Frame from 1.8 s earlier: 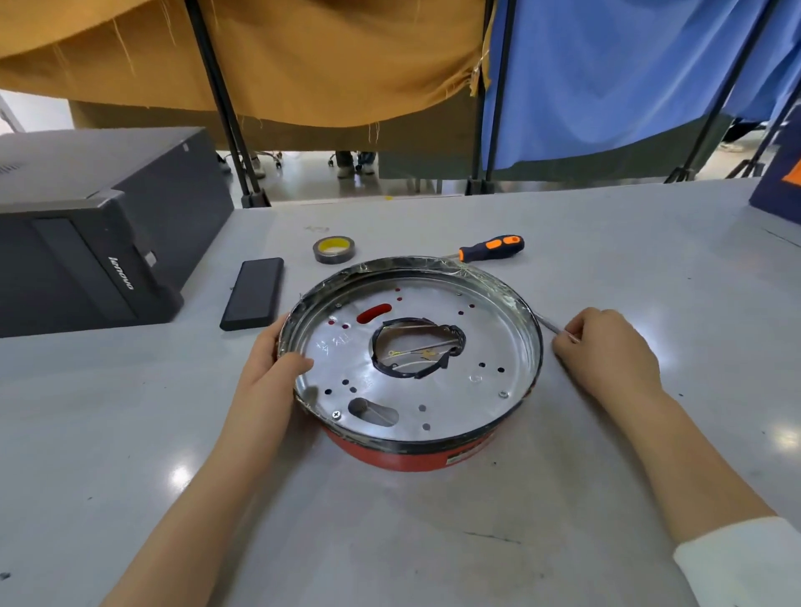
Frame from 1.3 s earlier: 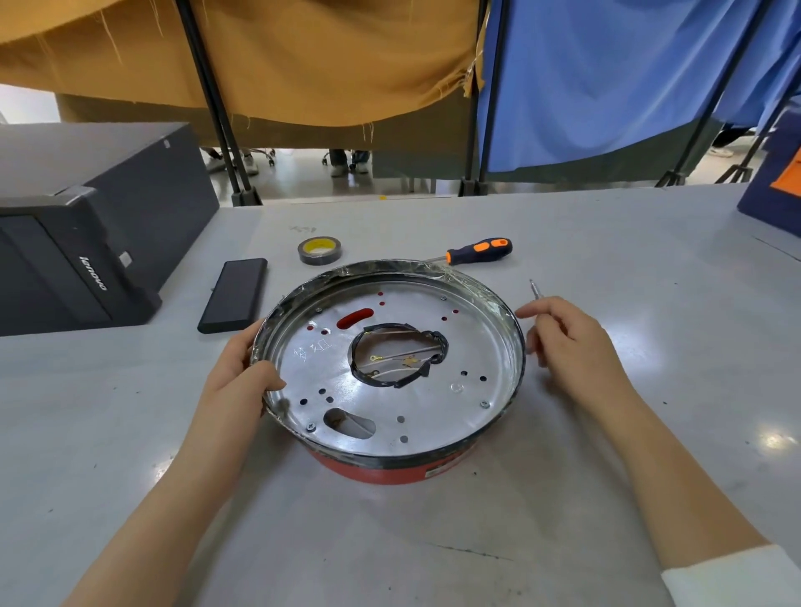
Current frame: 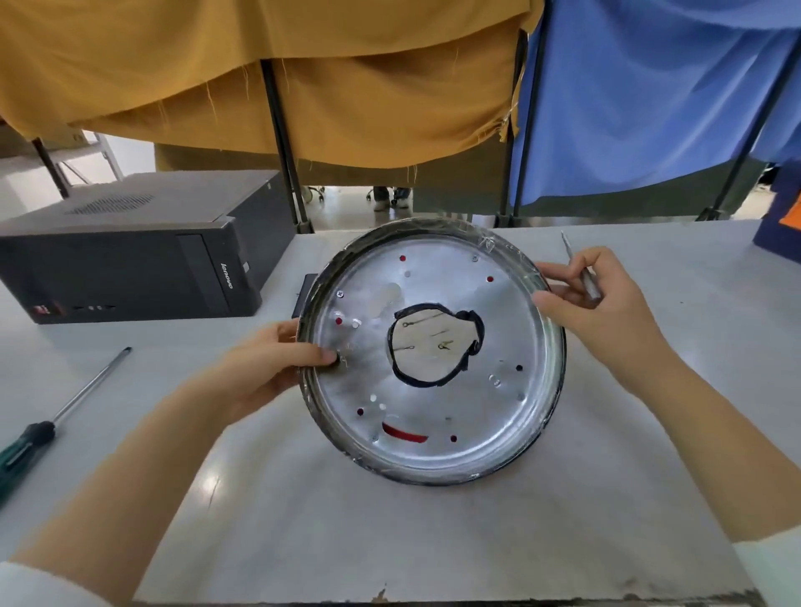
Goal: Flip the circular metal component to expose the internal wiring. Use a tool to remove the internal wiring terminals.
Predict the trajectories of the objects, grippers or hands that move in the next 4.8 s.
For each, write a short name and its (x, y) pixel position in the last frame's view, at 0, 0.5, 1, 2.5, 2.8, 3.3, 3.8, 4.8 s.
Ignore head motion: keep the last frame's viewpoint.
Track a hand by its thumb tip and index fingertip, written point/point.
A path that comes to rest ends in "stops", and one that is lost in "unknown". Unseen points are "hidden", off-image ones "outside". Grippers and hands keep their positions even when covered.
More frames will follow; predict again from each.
round red and metal cooker base: (432, 350) (436, 301) (442, 412) (468, 450) (479, 467) (464, 451) (473, 426) (478, 441)
slim silver precision screwdriver: (582, 269) (577, 268) (576, 374) (537, 341) (518, 329) (472, 282) (463, 294) (454, 306)
left hand: (338, 373)/(344, 343) (347, 361)/(345, 264) (353, 466)/(377, 376) (398, 352)/(407, 348) (404, 348)/(416, 338) (414, 330)/(431, 320) (440, 325)/(435, 316) (413, 318)/(424, 328)
right hand: (532, 295)/(566, 282) (536, 309)/(560, 286) (536, 425)/(553, 406) (545, 370)/(526, 355) (514, 360)/(509, 347) (467, 258)/(449, 283) (466, 276)/(455, 292) (442, 310)/(443, 313)

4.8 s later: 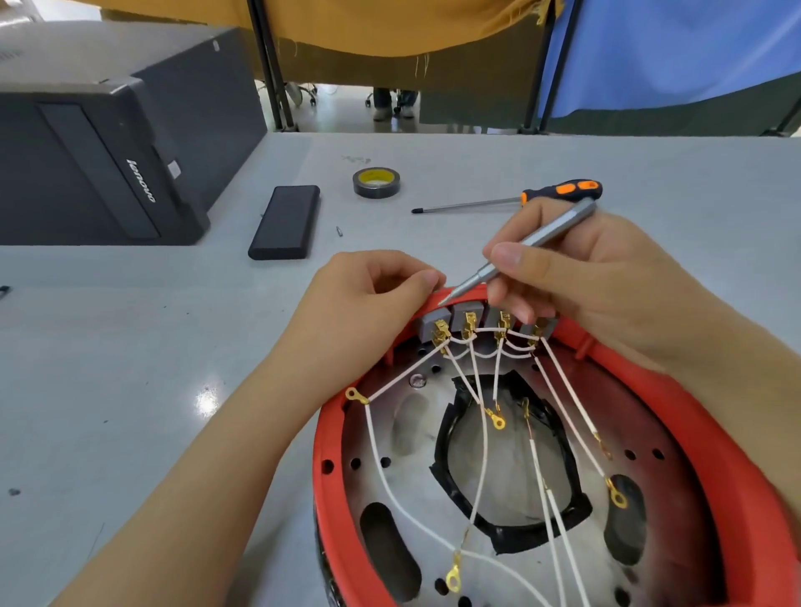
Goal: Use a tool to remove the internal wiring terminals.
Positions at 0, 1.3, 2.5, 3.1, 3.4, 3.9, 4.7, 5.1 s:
slim silver precision screwdriver: (519, 250) (514, 268) (490, 249) (506, 248) (496, 264) (472, 250) (502, 259) (486, 268)
left hand: (434, 266)/(451, 283) (453, 272)/(434, 296) stops
right hand: (497, 258)/(495, 264) (479, 273)/(483, 284) (459, 248)/(466, 263) (476, 246)/(473, 269) (465, 258)/(462, 279) (438, 252)/(443, 268) (472, 254)/(461, 275) (455, 269)/(445, 284)

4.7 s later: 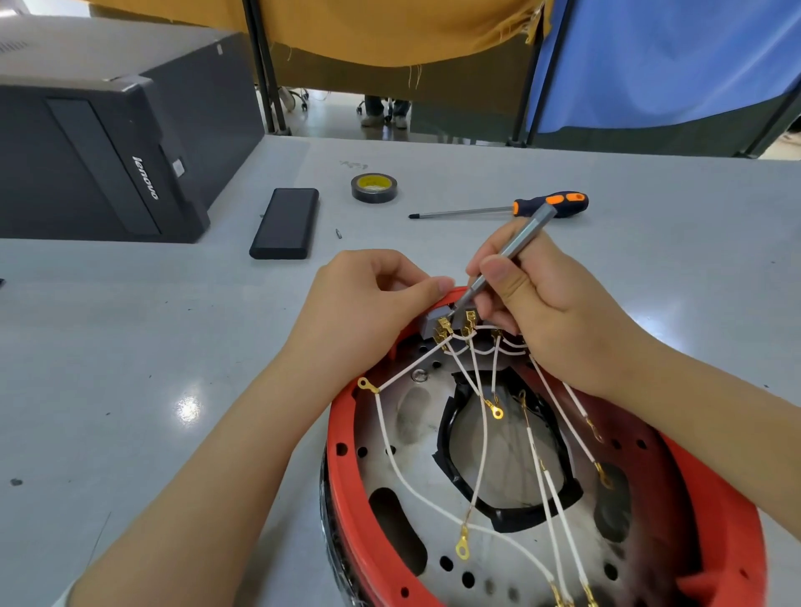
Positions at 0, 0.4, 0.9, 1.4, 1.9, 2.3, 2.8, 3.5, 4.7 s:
slim silver precision screwdriver: (503, 260) (490, 268) (487, 278) (455, 244) (454, 241) (490, 252) (462, 245) (474, 250) (470, 248)
right hand: (475, 256)/(466, 275) (461, 268)/(452, 282) (455, 282)/(455, 294) (430, 249)/(437, 265) (427, 235)/(431, 254) (461, 250)/(456, 270) (437, 237)/(439, 258) (447, 248)/(449, 270) (440, 244)/(439, 270)

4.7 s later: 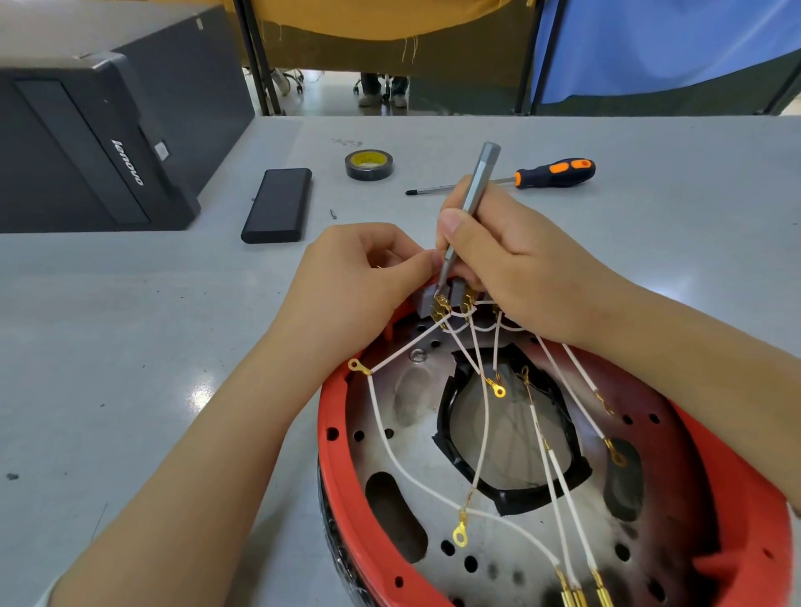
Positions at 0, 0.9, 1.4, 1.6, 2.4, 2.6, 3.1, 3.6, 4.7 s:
round red and metal cooker base: (538, 446) (539, 446) (538, 446) (539, 445) (539, 447) (537, 447) (538, 447) (535, 445) (557, 469)
slim silver precision screwdriver: (466, 218) (469, 217) (473, 217) (487, 208) (474, 216) (475, 213) (474, 217) (494, 193) (495, 230)
left hand: (436, 246)/(432, 274) (444, 247)/(432, 277) (443, 244)/(432, 274) (445, 244)/(431, 275) (445, 243)/(433, 274) (445, 242)/(433, 273) (443, 243)/(431, 273) (450, 251)/(442, 261) (463, 260)/(495, 280)
right hand: (433, 215)/(434, 243) (439, 207)/(443, 243) (442, 208)/(442, 241) (454, 197)/(455, 232) (443, 204)/(443, 236) (444, 204)/(444, 240) (442, 209)/(446, 236) (467, 176)/(462, 209) (463, 232)/(468, 255)

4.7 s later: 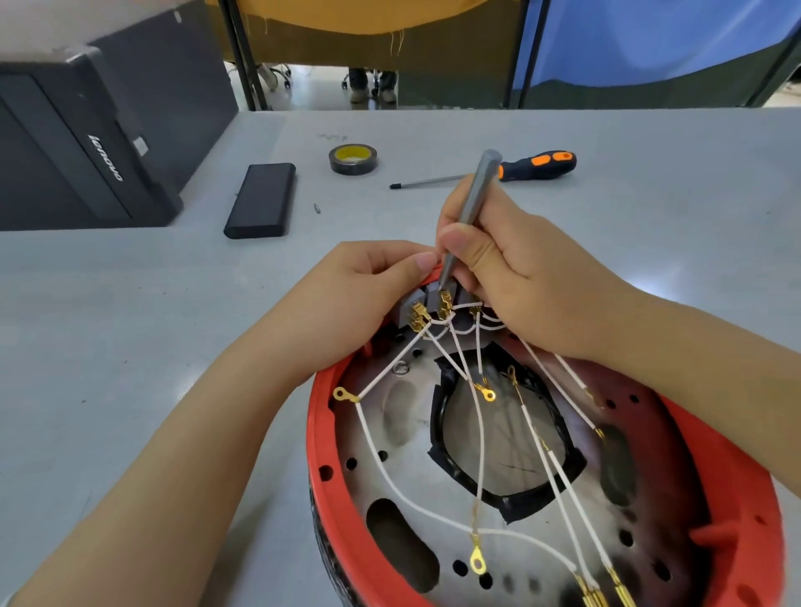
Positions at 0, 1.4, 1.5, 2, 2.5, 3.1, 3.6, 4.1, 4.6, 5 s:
slim silver precision screwdriver: (467, 219) (463, 211) (446, 210) (480, 206) (439, 210) (466, 211) (480, 221) (467, 213) (474, 210) (476, 210)
right hand: (437, 222)/(441, 245) (432, 206)/(437, 228) (415, 201)/(426, 227) (453, 197)/(450, 229) (413, 195)/(423, 225) (436, 202)/(440, 231) (450, 218)/(447, 241) (440, 206)/(441, 238) (447, 204)/(448, 236) (443, 207)/(448, 231)

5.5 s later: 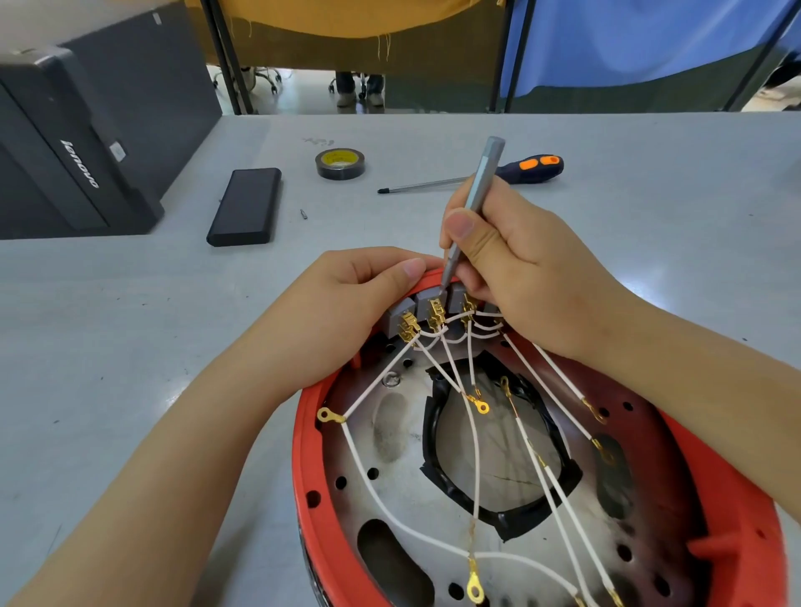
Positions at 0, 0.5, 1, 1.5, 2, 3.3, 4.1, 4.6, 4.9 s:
round red and metal cooker base: (527, 463) (518, 460) (526, 478) (531, 475) (533, 476) (532, 476) (533, 475) (527, 484) (524, 493)
slim silver precision screwdriver: (469, 214) (520, 196) (496, 224) (486, 240) (488, 241) (466, 223) (450, 227) (536, 228) (508, 240)
left hand: (424, 257)/(456, 267) (408, 264)/(442, 265) (419, 239)/(451, 259) (438, 249)/(450, 299) (441, 251)/(454, 299) (441, 256)/(462, 290) (442, 254)/(466, 284) (420, 262)/(456, 287) (413, 269)/(422, 296)
right hand: (441, 207)/(443, 237) (494, 178)/(485, 215) (467, 217)/(459, 246) (456, 241)/(453, 265) (455, 247)/(450, 266) (437, 212)/(439, 247) (420, 208)/(429, 248) (507, 215)/(499, 247) (470, 237)/(473, 257)

